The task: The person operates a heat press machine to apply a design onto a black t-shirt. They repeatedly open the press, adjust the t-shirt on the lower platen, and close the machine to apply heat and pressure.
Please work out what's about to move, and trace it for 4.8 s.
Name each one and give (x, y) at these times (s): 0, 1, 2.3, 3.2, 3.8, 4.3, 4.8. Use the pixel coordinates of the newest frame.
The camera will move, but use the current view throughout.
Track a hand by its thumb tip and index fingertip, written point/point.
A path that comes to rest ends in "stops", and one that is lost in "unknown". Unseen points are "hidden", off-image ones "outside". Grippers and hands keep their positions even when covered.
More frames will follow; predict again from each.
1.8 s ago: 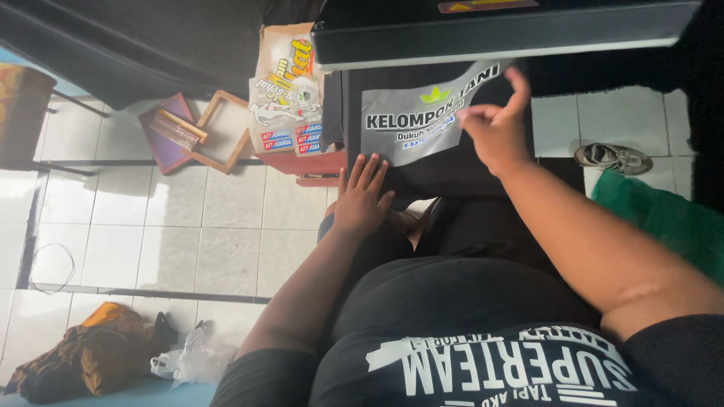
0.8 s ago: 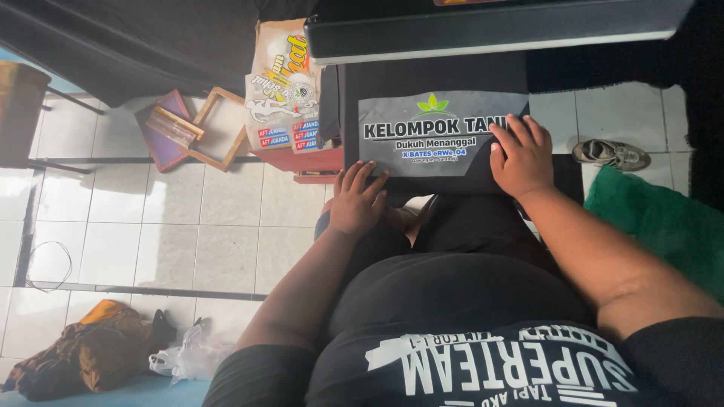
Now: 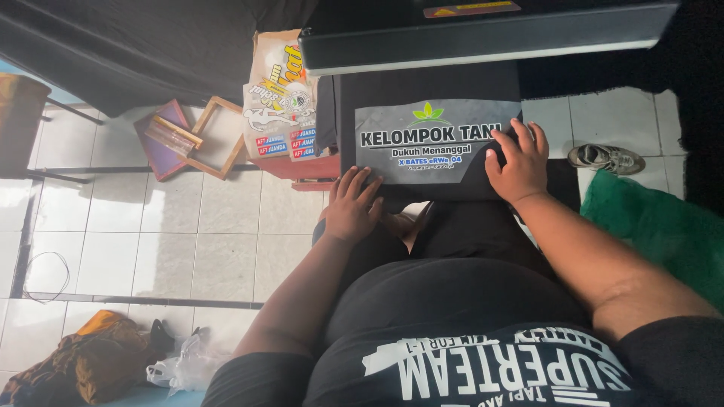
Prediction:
black heat press upper platen with handle: (484, 29) (484, 29) (461, 20) (437, 110) (433, 115) stops
left hand: (380, 199)/(381, 179) (380, 200)/(379, 177) (281, 17)/(277, 76) (344, 178)/(336, 197) (368, 168)/(360, 134) (415, 149)/(400, 119) (421, 157)/(396, 110)
right hand: (492, 153)/(495, 131) (490, 154)/(497, 130) outside/(649, 30) (533, 178)/(550, 182) (507, 166)/(516, 127) (474, 146)/(467, 115) (469, 152)/(488, 104)

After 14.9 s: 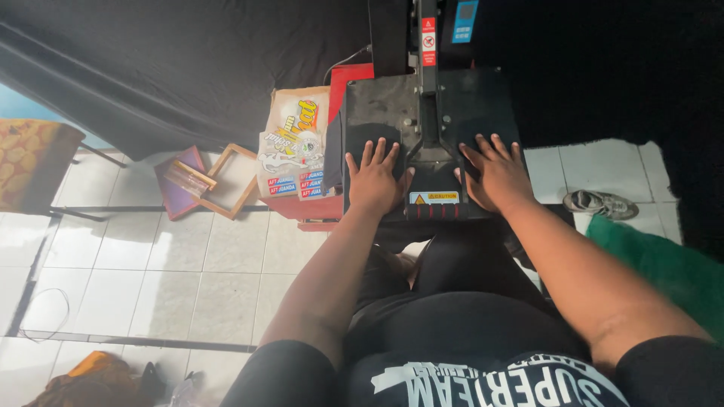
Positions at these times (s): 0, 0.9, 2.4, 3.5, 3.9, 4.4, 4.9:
right hand: (464, 169)/(459, 142) (467, 166)/(464, 144) (465, 163)/(466, 149) (468, 167)/(465, 144) (471, 168)/(475, 130) (467, 169)/(465, 146) (470, 168)/(473, 136)

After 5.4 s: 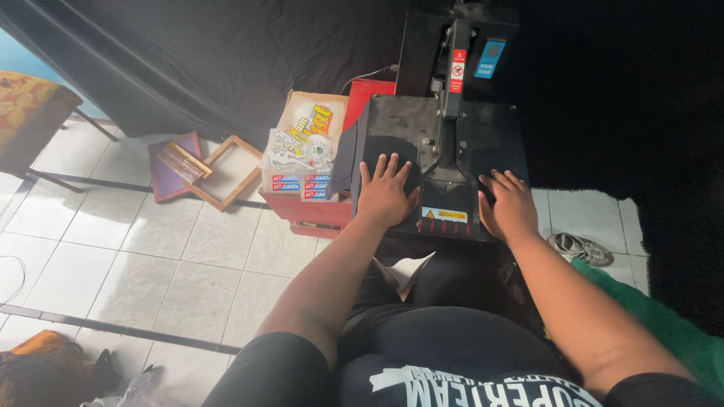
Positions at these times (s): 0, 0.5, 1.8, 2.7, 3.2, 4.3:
left hand: (419, 190)/(409, 166) (420, 188)/(410, 164) (409, 192)/(400, 182) (407, 186)/(397, 182) (364, 205)/(368, 204) (363, 203)/(366, 205)
right hand: (481, 194)/(482, 179) (455, 241)/(459, 217) (452, 228)/(466, 223) (541, 220)/(531, 217) (546, 223)/(536, 226) (550, 220)/(539, 222)

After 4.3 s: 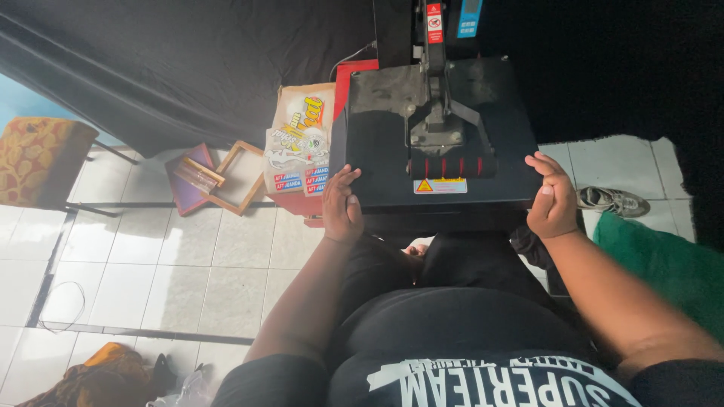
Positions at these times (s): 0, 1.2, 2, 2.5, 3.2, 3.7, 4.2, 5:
black heat press upper platen with handle: (438, 133) (457, 68) (472, 88) stops
KELOMPOK TANI transfer film: hidden (432, 176) (432, 176) (439, 177) (441, 183) (448, 164) (441, 165) (435, 169)
black t-shirt: hidden (431, 192) (431, 192) (435, 185) (437, 193) (440, 196) (437, 198) (436, 208)
left hand: (351, 195)/(355, 197) (328, 77)/(343, 79) (389, 231)/(386, 204) (390, 219)/(387, 214) (389, 226)/(387, 205) (383, 213)/(387, 198) (387, 213)/(375, 189) (381, 221)/(372, 197)
right hand: (548, 184)/(538, 188) (613, 51)/(595, 54) (494, 173)/(525, 146) (488, 180)/(522, 131) (484, 184)/(512, 157) (478, 176)/(509, 137) (468, 193)/(461, 170) (467, 205)/(461, 187)

